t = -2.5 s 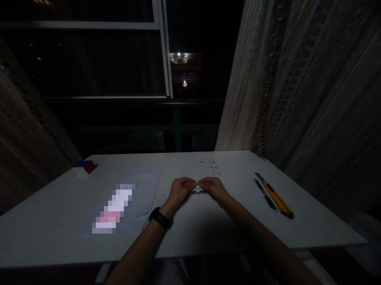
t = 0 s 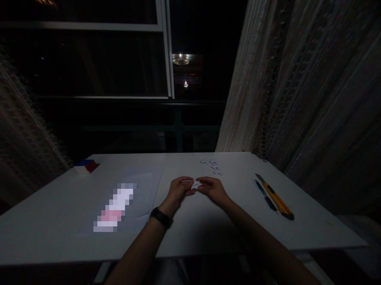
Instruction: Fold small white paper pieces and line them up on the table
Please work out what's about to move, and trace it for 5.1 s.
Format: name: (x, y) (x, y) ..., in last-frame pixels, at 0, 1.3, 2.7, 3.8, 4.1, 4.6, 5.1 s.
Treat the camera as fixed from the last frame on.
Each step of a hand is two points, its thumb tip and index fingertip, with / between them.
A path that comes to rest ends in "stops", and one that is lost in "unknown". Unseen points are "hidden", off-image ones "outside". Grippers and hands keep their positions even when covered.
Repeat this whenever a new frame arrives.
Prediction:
left hand: (195, 182)/(192, 180) (198, 184)/(197, 181) (199, 187)/(198, 185) (198, 184)/(198, 183) stops
right hand: (198, 189)/(196, 180) (200, 188)/(199, 181) (200, 189)/(201, 185) (200, 184)/(201, 184) (200, 184)/(200, 182) (201, 183)/(201, 182) (203, 181)/(203, 182)

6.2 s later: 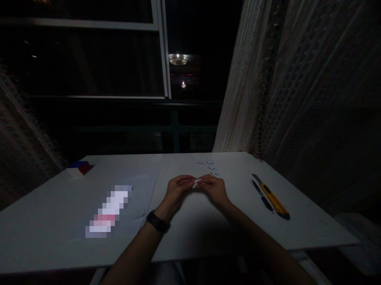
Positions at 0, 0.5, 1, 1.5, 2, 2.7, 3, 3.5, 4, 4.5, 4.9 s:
left hand: (194, 183)/(193, 178) (200, 188)/(198, 182) (196, 184)/(196, 181) (194, 184)/(195, 183) (200, 188)/(198, 180) (200, 187)/(198, 180) (196, 183)/(198, 180) (196, 181)/(197, 181) (203, 189)/(200, 181) (200, 187)/(200, 182) (198, 185)/(197, 179)

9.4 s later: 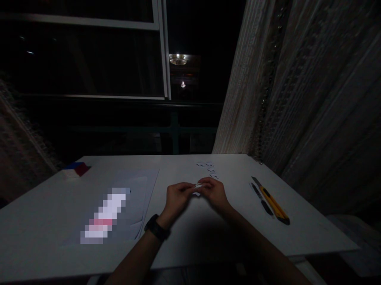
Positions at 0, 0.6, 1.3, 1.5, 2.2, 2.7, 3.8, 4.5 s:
left hand: (196, 188)/(195, 187) (200, 190)/(198, 187) (197, 187)/(197, 187) (196, 187)/(196, 187) (197, 189)/(199, 187) (202, 195)/(200, 188) (193, 188)/(195, 188) (197, 189)/(195, 197)

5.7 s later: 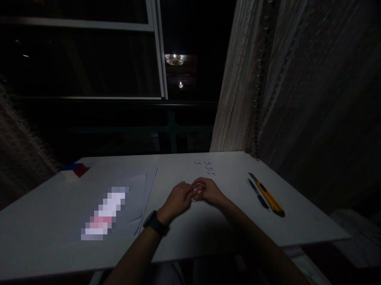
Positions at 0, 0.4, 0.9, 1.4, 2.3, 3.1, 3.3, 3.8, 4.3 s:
left hand: (195, 192)/(195, 198) (198, 196)/(199, 199) (198, 191)/(195, 193) (193, 189)/(193, 194) (194, 193)/(194, 196) (191, 181)/(192, 197) (191, 180)/(194, 196) (191, 183)/(191, 186) (193, 187)/(191, 182)
right hand: (195, 199)/(193, 187) (198, 203)/(195, 192) (197, 192)/(196, 183) (194, 189)/(200, 189) (192, 195)/(197, 202) (193, 189)/(197, 195) (194, 190)/(198, 192) (192, 194)/(198, 190) (194, 190)/(196, 191)

